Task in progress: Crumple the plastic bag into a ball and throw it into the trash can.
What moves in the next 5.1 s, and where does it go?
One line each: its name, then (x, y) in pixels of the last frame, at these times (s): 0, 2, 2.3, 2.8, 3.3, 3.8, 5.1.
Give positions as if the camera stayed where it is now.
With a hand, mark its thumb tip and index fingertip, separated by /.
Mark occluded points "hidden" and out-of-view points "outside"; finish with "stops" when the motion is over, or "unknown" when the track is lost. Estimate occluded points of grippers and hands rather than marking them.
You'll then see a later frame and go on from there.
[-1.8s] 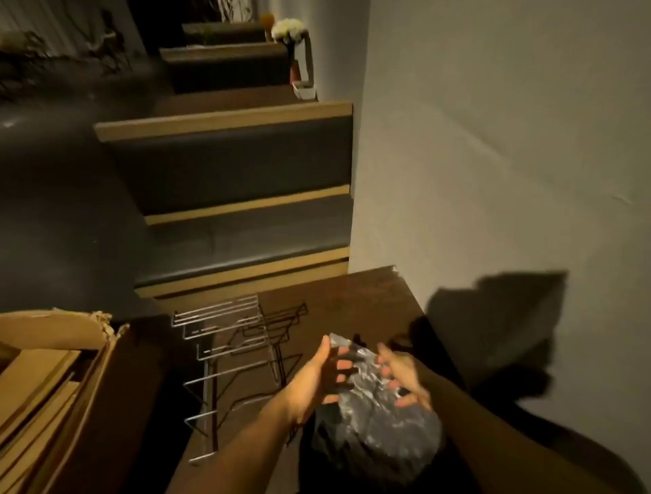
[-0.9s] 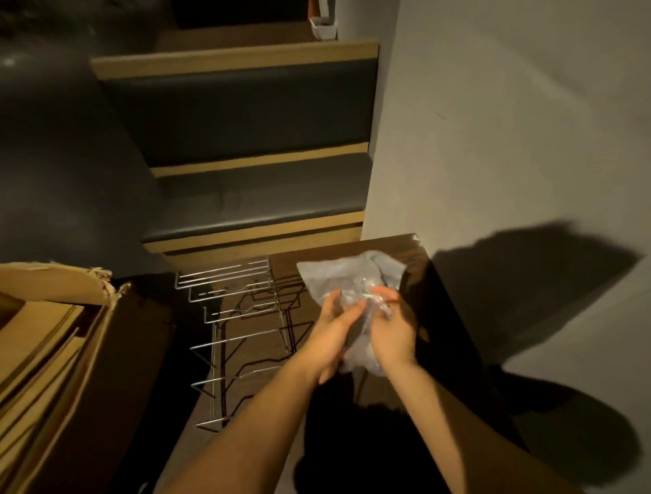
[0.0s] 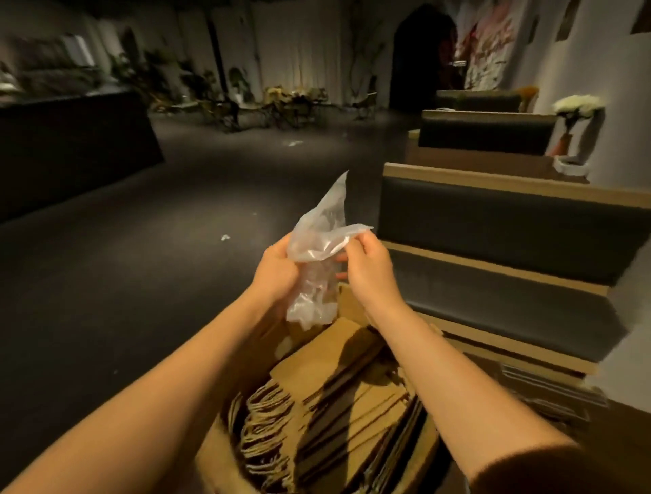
clear plastic bag: (318, 255) outside outside outside (167, 479) (169, 486) hidden
left hand: (317, 242)/(324, 240) outside outside outside (167, 483)/(168, 468) outside/(173, 487) (65, 432)/(95, 412)

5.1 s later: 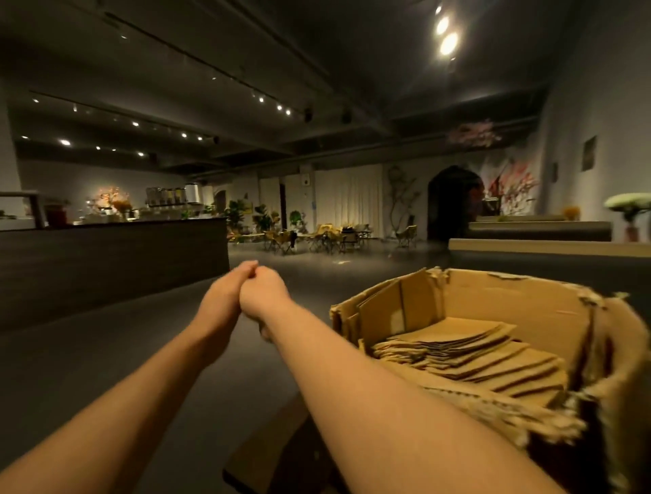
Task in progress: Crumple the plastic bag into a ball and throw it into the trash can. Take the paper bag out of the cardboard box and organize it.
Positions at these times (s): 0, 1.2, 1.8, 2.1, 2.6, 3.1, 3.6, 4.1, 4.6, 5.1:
stack of brown paper bags with white labels: hidden hidden hidden hidden (441, 290) (452, 327) (475, 344) (475, 342) (486, 332) (489, 321)
left hand: (250, 267)/(267, 271) (480, 247)/(473, 266) (462, 310)/(443, 301) (459, 337)/(431, 327) (423, 287)/(430, 289) (441, 309)/(439, 320) (436, 331)/(424, 337) (434, 323)/(440, 333) (458, 321)/(453, 326) (447, 301)/(460, 306)
right hand: (243, 283)/(242, 277) (484, 277)/(476, 288) (482, 319)/(481, 326) (470, 330)/(474, 338) (485, 338)/(503, 346) (495, 350)/(486, 340) (506, 341)/(510, 355) (500, 344)/(500, 352) (505, 329)/(505, 333) (524, 316)/(519, 318)

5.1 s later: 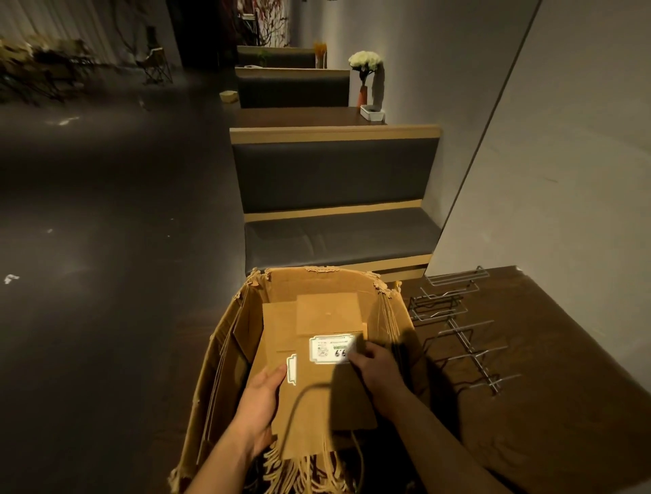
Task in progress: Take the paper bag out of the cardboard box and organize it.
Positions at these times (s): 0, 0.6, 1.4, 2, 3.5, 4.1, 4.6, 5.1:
left hand: (288, 369)/(298, 362) (291, 361)/(298, 356) (277, 363)/(282, 343) (332, 400)/(327, 367) (280, 391)/(258, 371) (282, 402)/(273, 387) (276, 390)/(269, 376) (269, 359)/(277, 355)
right hand: (347, 352)/(342, 348) (353, 359)/(345, 359) (381, 354)/(374, 349) (353, 352)/(345, 351) (354, 379)/(351, 364) (347, 384)/(341, 370) (341, 384)/(336, 371) (352, 378)/(346, 366)

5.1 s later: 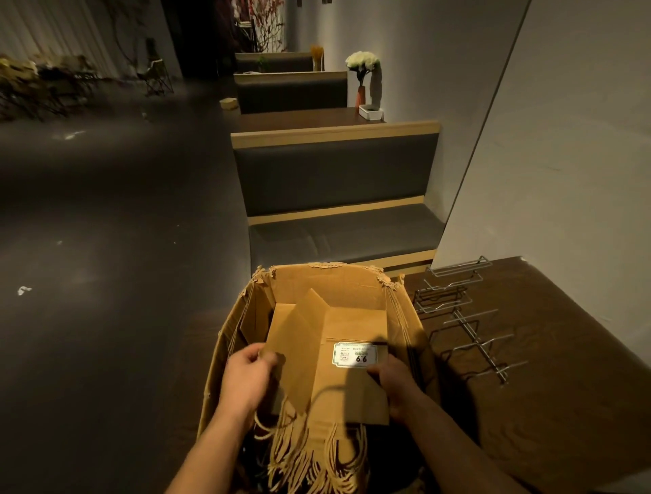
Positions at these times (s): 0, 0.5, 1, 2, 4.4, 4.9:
stack of brown paper bags with white labels: (336, 367) (346, 369) (339, 362) (338, 383) hidden (602, 349)
left hand: (278, 354)/(285, 350) (364, 428)/(373, 406) (326, 367)/(305, 352) (280, 387)/(265, 361) unknown
right hand: (360, 371)/(354, 359) (353, 363)/(346, 363) (352, 360)/(347, 349) (347, 389)/(348, 373) unknown

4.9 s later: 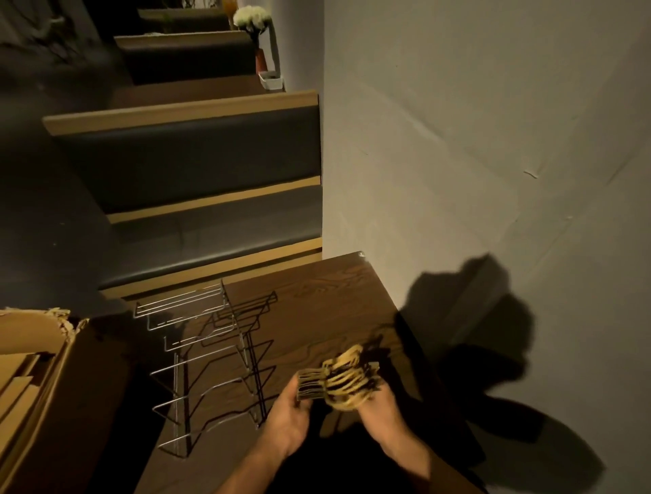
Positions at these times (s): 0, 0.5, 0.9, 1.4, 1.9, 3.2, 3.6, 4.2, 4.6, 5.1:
stack of brown paper bags with white labels: (338, 385) (318, 337) (302, 356) (310, 365) (309, 369) (322, 374) (324, 369) (330, 365) (318, 347) (325, 366)
left hand: (309, 397)/(314, 378) (336, 366)/(312, 333) (289, 347)/(299, 347) (289, 347)/(303, 349) (277, 360)/(295, 360) (284, 354)/(290, 352) (285, 359)/(284, 353) (295, 347)/(307, 346) (310, 369)/(304, 349) (314, 383)/(316, 373)
right hand: (345, 395)/(345, 379) (318, 354)/(319, 343) (311, 343)/(318, 318) (315, 353)/(319, 340) (326, 349)/(326, 342) (344, 354)/(344, 354) (365, 340)/(358, 337) (351, 343)/(347, 340) (335, 350)/(334, 334) (338, 377)/(340, 365)

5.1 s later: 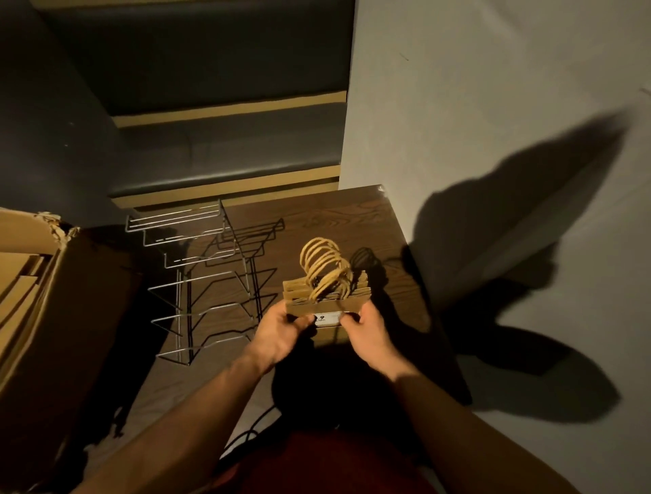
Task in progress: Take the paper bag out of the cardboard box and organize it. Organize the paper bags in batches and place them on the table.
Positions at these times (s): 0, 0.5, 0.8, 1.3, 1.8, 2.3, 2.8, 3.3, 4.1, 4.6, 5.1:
stack of brown paper bags with white labels: (327, 300) (338, 265) (372, 256) (371, 252) (370, 244) (372, 231) (371, 242) stops
left hand: (312, 317)/(315, 308) (335, 269)/(326, 253) (344, 295)/(334, 272) (336, 303)/(333, 288) (343, 293)/(339, 276) (304, 248)/(297, 226) (3, 191)/(22, 169) outside outside outside outside
right hand: (337, 314)/(341, 302) (362, 301)/(367, 281) (388, 271)/(396, 262) (393, 268)/(399, 264) (396, 273)/(393, 268) (362, 230)/(360, 231) (3, 162)/(11, 143) outside outside/(29, 312) outside outside

